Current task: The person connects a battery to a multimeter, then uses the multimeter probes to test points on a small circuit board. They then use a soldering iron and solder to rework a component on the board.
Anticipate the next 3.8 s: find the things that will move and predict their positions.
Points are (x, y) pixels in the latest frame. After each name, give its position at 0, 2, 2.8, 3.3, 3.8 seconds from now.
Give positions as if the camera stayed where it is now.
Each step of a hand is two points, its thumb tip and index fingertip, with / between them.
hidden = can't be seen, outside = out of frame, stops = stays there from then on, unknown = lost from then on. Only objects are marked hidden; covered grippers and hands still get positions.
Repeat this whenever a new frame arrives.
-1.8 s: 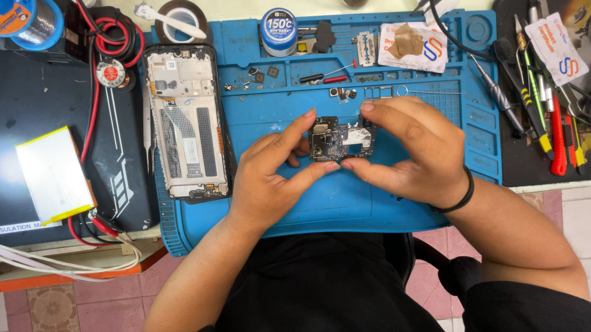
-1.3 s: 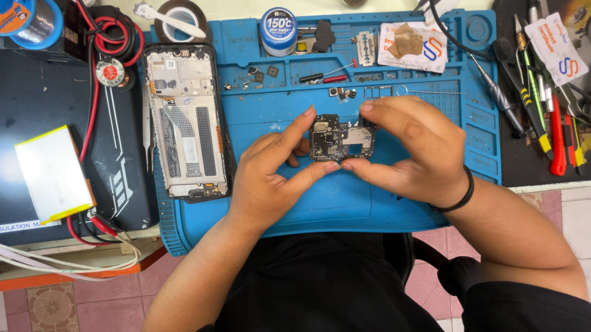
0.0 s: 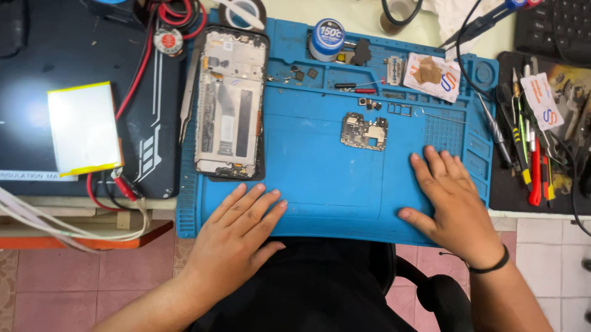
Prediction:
phone frame with silver interior: (231, 103) (225, 83) (229, 75) (297, 141) (310, 159)
right hand: (398, 209)/(413, 155) (244, 92)/(261, 105) (255, 92)/(267, 67) (323, 170)/(327, 134) (326, 180)/(325, 127)

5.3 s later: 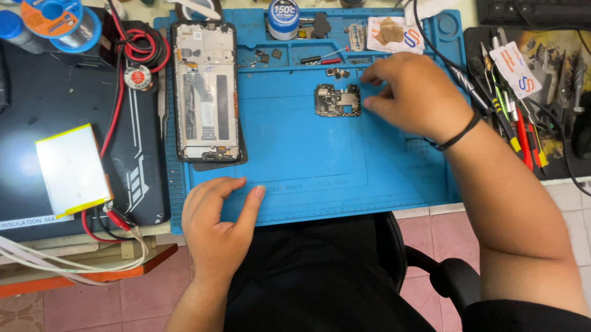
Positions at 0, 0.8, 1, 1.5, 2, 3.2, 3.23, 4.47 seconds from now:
small phone circuit board: (337, 101) (348, 105) (367, 130) (369, 151) (320, 150) hidden hidden (329, 147)
silver battery with yellow edges: (74, 171) (74, 171) (74, 171) (74, 171) (74, 171) (68, 201) (70, 200) (95, 181)
red multimeter probe with lead: (113, 106) (113, 106) (113, 106) (113, 106) (113, 106) (155, 208) (156, 211) (210, 199)
black multimeter probe with lead: hidden hidden hidden hidden hidden (145, 226) (147, 229) (211, 208)
left hand: (259, 190)/(241, 184) (333, 148)/(315, 96) (354, 157)/(348, 114) (355, 185)/(347, 155) (211, 268)/(193, 256) (79, 234)/outside (83, 232)/outside (232, 240)/(227, 222)
right hand: (365, 103)/(362, 79) (384, 98)/(384, 82) (409, 125)/(411, 99) (417, 143)/(414, 116) (339, 148)/(337, 132) (154, 194)/(141, 195) (161, 198)/(146, 199) outside

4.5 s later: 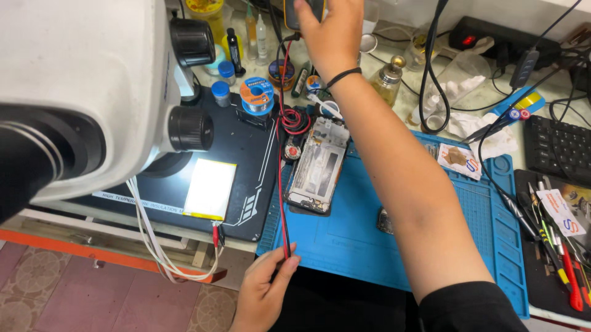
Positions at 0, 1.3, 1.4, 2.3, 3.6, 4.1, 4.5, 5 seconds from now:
red multimeter probe with lead: (284, 226) (283, 226) (283, 227) (286, 228) (266, 232) (272, 239) (298, 275) (332, 304)
black multimeter probe with lead: (287, 231) (287, 227) (287, 228) (289, 228) (271, 235) (277, 241) (301, 270) (335, 297)
yellow and grey multimeter with dial: (301, 11) outside outside outside outside outside outside hidden
left hand: (295, 262)/(293, 248) (294, 260)/(292, 246) (295, 261)/(293, 246) (296, 261)/(293, 246) (280, 254)/(283, 241) (284, 255)/(292, 241) (273, 244)/(276, 232) (205, 219)/(210, 213)
right hand: (297, 2)/outside outside outside outside outside (329, 80)/(329, 97) outside outside

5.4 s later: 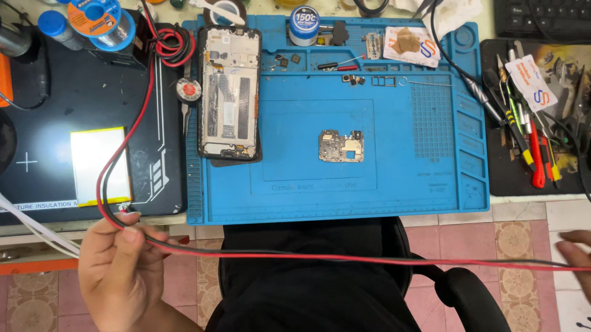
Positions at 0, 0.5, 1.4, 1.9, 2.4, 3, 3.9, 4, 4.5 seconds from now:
red multimeter probe with lead: (323, 258) (583, 179) (318, 194) (308, 186) (314, 190) (313, 195) stops
black multimeter probe with lead: (323, 255) (590, 201) (445, 283) (440, 203) (404, 198) (391, 185) (401, 215) (398, 217) (390, 222)
left hand: (126, 233)/(133, 223) (170, 216)/(153, 224) (324, 176)/(315, 167) (335, 185)/(329, 174) (341, 177)/(333, 172) (337, 185)/(329, 178) (338, 186)/(326, 179) stops
right hand: (532, 262)/(540, 260) (566, 210)/(544, 180) (429, 257)/(424, 233) (415, 197)/(424, 182) (375, 173)/(372, 153) (364, 172)/(363, 143) (371, 205)/(377, 197) (369, 206)/(374, 198) (363, 210)/(371, 200)

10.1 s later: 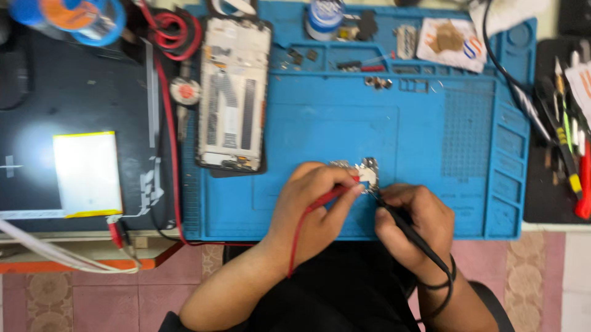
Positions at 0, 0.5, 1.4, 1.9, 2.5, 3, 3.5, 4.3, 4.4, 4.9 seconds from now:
red multimeter probe with lead: (331, 195) (329, 204) (335, 201) (338, 204) (339, 204) (325, 201) (328, 205) (329, 207) (331, 205) (340, 199)
black multimeter probe with lead: (409, 231) (414, 241) (411, 240) (414, 244) (410, 244) (411, 249) (419, 236) (415, 229) (420, 225) (423, 215)
left hand: (360, 194)/(353, 187) (362, 204)/(351, 195) (366, 202)/(352, 193) (369, 205)/(357, 199) (368, 205)/(354, 199) (356, 199)/(340, 188) (357, 202)/(342, 196) (356, 205)/(341, 200) (358, 202)/(344, 197) (367, 202)/(353, 193)
right hand: (384, 212)/(395, 203) (382, 217)/(394, 209) (380, 216)/(393, 209) (384, 219)/(394, 212) (382, 218)/(392, 211) (382, 226)/(393, 218) (386, 224)/(394, 217) (389, 224)/(390, 216) (389, 218)/(390, 211) (393, 208)/(397, 200)

